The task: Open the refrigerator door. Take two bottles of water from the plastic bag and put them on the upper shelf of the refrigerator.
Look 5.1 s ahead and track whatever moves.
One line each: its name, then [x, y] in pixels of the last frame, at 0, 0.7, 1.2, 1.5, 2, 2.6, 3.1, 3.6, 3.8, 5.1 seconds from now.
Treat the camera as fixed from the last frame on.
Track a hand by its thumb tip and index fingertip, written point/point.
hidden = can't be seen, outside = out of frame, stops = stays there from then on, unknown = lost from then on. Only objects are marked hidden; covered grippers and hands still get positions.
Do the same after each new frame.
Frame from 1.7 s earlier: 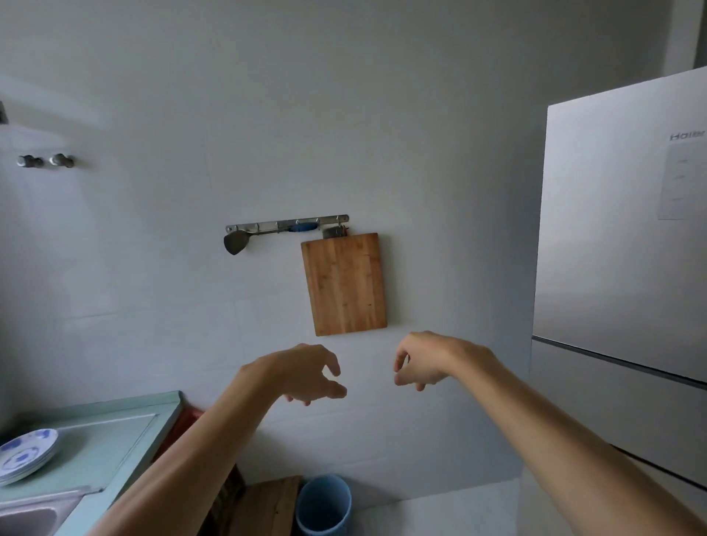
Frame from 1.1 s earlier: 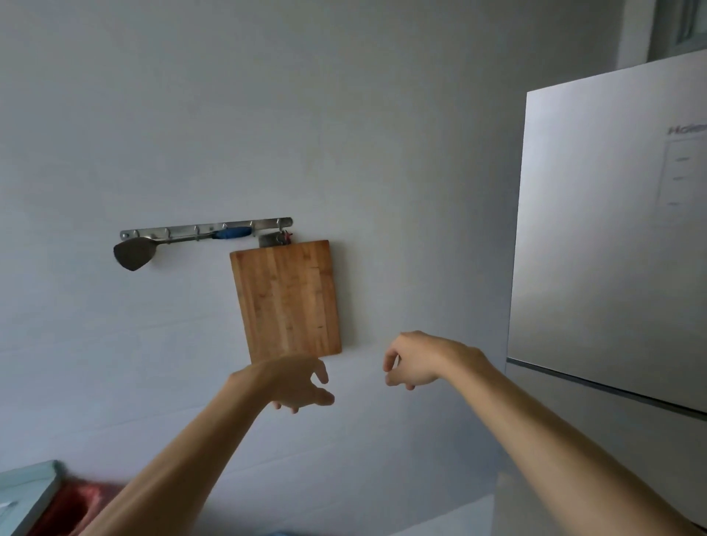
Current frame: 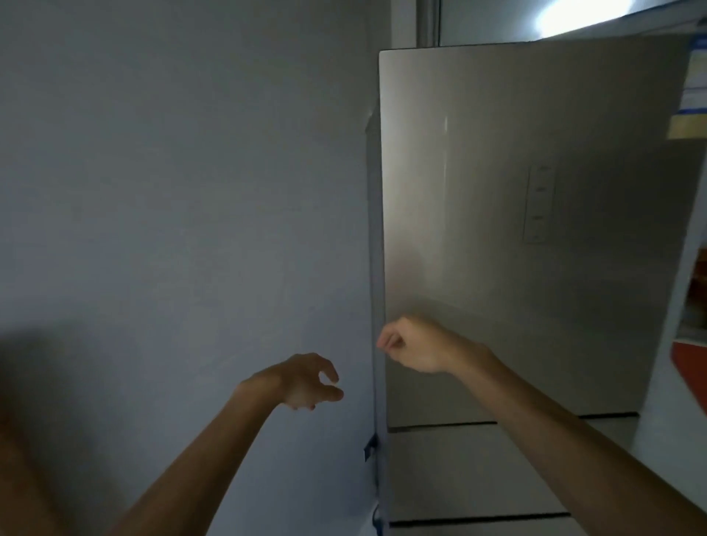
upper refrigerator door: [525, 238] [514, 229] [526, 238] [579, 259] outside outside outside outside outside hidden
left hand: [345, 391]/[339, 378] [396, 362]/[390, 329] [409, 384]/[399, 364] [510, 484]/[490, 448] outside outside outside unknown
right hand: [393, 348]/[381, 347] [381, 298]/[387, 294] [408, 319]/[407, 319] [506, 380]/[489, 351] outside outside outside unknown

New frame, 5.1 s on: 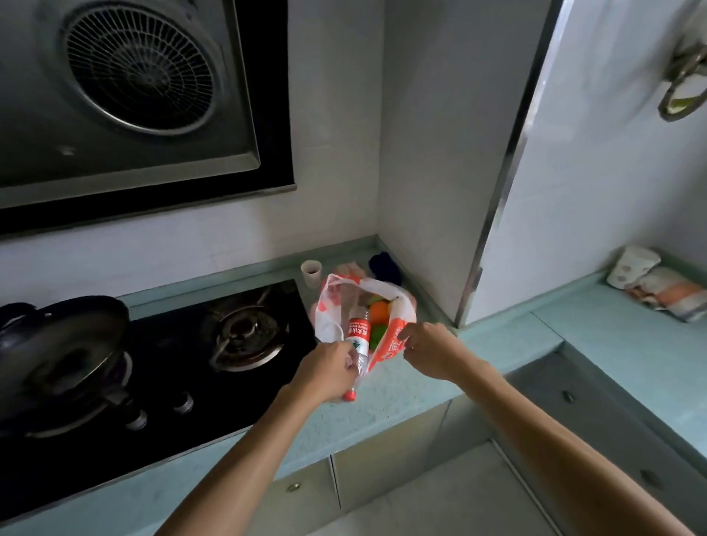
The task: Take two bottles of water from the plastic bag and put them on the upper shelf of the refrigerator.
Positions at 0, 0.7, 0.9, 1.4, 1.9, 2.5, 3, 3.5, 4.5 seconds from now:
water bottle with red and white label: [358, 340] [360, 339] [358, 346] [353, 345] [356, 333] [333, 320] [322, 327] [325, 328] [321, 283]
clear water bottle with red cap: hidden [348, 305] [348, 305] [348, 305] [348, 305] [348, 305] [345, 319] [346, 313] [398, 281]
left hand: [354, 364]/[356, 353] [376, 342]/[346, 323] [372, 339]/[345, 324] [362, 323]/[351, 332] [341, 316]/[357, 343] [324, 307]/[340, 311] [320, 305]/[329, 322] [322, 318]/[332, 318] [323, 264]/[329, 275]
right hand: [400, 344]/[394, 332] [379, 312]/[367, 308] [390, 303]/[380, 306] [403, 304]/[394, 302] [362, 331]/[358, 310] [360, 299]/[353, 311] [353, 320]/[341, 316] [355, 307]/[343, 289] [396, 254]/[392, 281]

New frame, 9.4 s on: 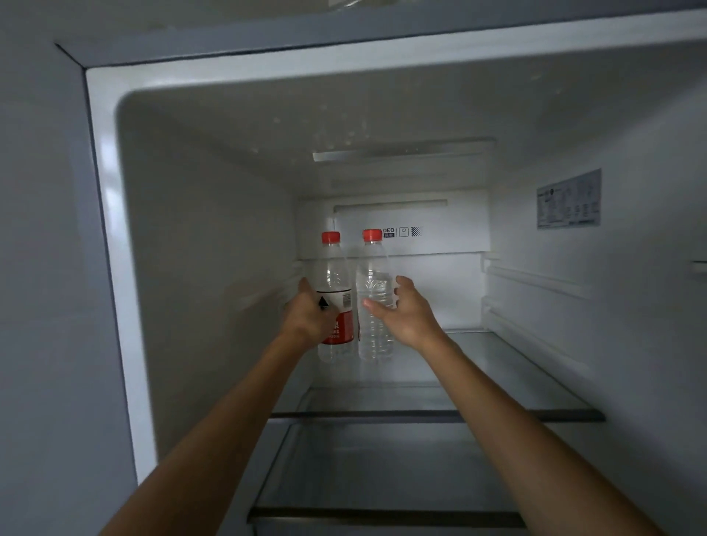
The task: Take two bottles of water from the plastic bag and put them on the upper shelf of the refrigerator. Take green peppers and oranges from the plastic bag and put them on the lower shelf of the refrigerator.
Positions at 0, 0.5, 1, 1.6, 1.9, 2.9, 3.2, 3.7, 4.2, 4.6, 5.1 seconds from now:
left hand: [338, 304]/[320, 287] [318, 362]/[324, 357] outside unknown
right hand: [364, 303]/[395, 280] [374, 372]/[375, 356] outside unknown

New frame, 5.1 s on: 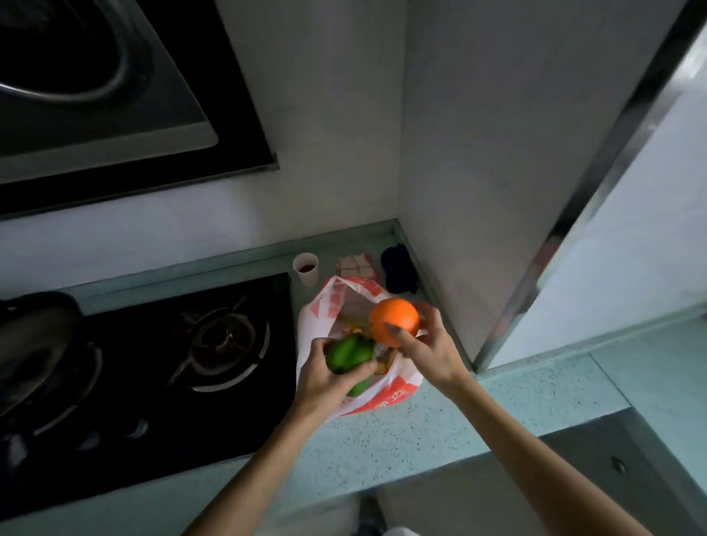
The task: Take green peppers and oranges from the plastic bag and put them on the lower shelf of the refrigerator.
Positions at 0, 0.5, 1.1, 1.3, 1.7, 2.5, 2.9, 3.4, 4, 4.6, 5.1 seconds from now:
green bell pepper: [351, 359] outside hidden hidden hidden hidden hidden hidden hidden hidden hidden
orange: [394, 322] outside hidden hidden hidden hidden hidden hidden hidden hidden hidden
left hand: [379, 367]/[346, 344] outside unknown
right hand: [388, 327]/[410, 304] outside/[495, 522] unknown

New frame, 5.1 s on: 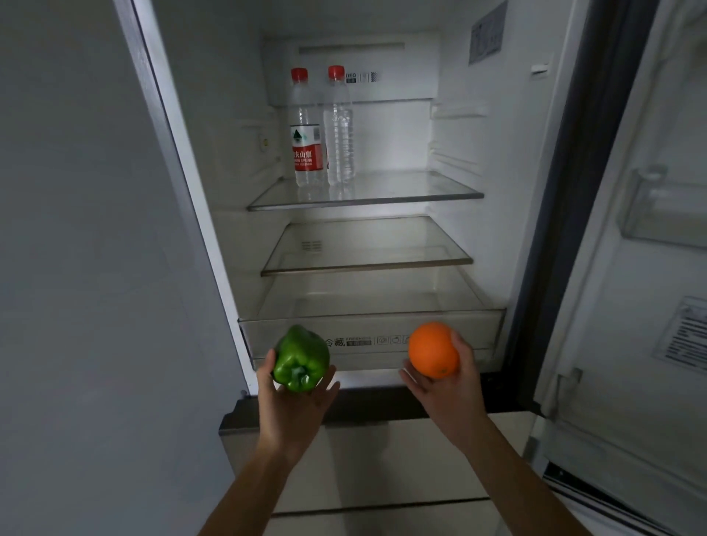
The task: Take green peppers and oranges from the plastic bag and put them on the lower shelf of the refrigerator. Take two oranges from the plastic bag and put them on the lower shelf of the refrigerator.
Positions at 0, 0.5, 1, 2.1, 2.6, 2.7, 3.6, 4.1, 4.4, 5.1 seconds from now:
green bell pepper: [300, 358] [257, 361] [300, 301] [303, 310] [303, 310] [303, 310] hidden hidden hidden hidden
orange: [434, 349] [424, 394] [347, 300] [344, 314] [344, 314] [344, 314] hidden hidden hidden hidden
clear plastic refrigerator drawer: [372, 337] [354, 352] [354, 352] [354, 352] [354, 352] [354, 352] hidden hidden hidden hidden
left hand: [284, 351]/[317, 347] [253, 359]/[268, 346] [307, 321]/[300, 289] [324, 301]/[310, 298] [489, 320]/[482, 321] [521, 342]/[514, 342] unknown
right hand: [444, 337]/[437, 337] [425, 391]/[420, 367] [336, 315]/[350, 289] [378, 293]/[386, 296] [537, 346]/[533, 329] [590, 375]/[587, 357] unknown

